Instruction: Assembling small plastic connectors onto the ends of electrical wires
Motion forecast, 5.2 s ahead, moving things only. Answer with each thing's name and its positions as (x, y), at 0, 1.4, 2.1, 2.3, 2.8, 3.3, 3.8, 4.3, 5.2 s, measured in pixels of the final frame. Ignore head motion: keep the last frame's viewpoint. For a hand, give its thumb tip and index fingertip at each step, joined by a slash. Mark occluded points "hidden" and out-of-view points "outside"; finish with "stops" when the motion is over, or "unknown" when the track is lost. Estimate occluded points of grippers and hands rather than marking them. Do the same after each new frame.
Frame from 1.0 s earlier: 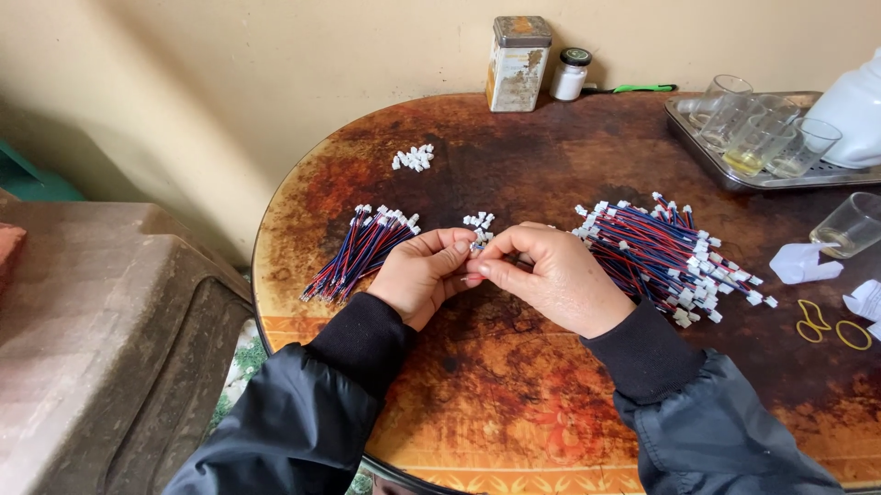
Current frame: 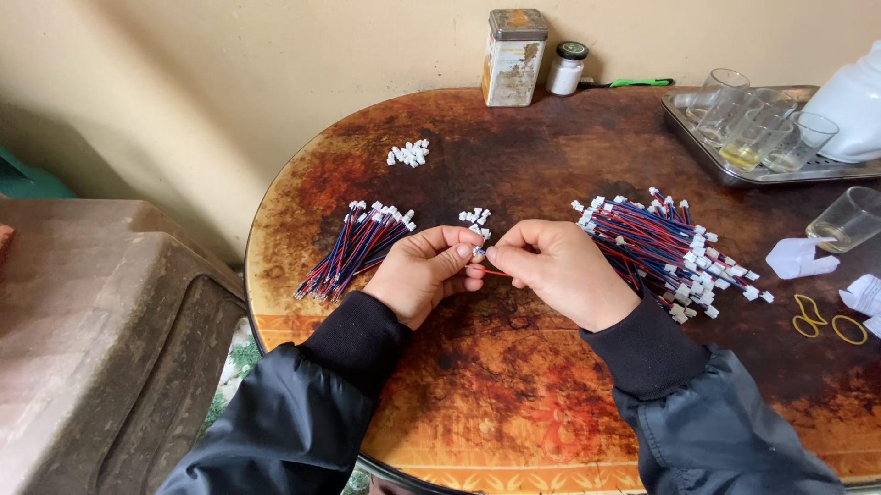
red, blue and black wire lead: (496, 265) (490, 251) (488, 246) (492, 245) (494, 247) (493, 254) (493, 252) (503, 255) hidden
left hand: (471, 245)/(481, 243) (464, 239)/(472, 235) (462, 236)/(471, 234) (466, 237)/(474, 235) (467, 238)/(475, 236) (471, 244)/(479, 243) (472, 243)/(480, 241) (478, 250)/(486, 247) (395, 236)/(379, 224)
right hand: (494, 258)/(492, 265) (483, 256)/(480, 249) (479, 253)/(485, 254) (491, 247)/(496, 254) (501, 243)/(504, 256) (494, 246)/(500, 258) (496, 250)/(492, 255) (493, 251)/(495, 258) (537, 228)/(532, 220)

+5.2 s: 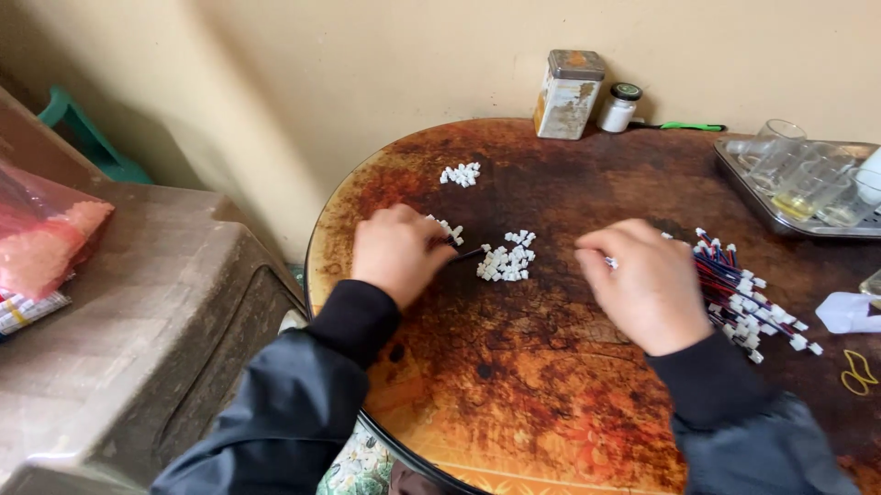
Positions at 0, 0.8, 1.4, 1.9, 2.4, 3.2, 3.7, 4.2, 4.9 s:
red, blue and black wire lead: (463, 256) (501, 247) (548, 259) (553, 268) (546, 259) (539, 268) (547, 290) (549, 293) (544, 297)
small white plastic connector: hidden hidden hidden hidden hidden (496, 261) (526, 272) stops
left hand: (450, 246)/(436, 234) (488, 256)/(480, 257) (533, 264)/(537, 268) (510, 271)/(512, 274) (508, 254)/(512, 256) (516, 261)/(515, 263) (518, 264)/(522, 269) (527, 271)/(526, 275) (519, 273)/(522, 282)
right hand: (587, 252)/(583, 245) (532, 232)/(523, 224) (575, 254)/(561, 246) (583, 243)/(575, 228) (557, 256)/(549, 263) (542, 262)/(534, 263) (549, 269)/(546, 283) (551, 275)/(546, 285) (547, 279)/(544, 290)

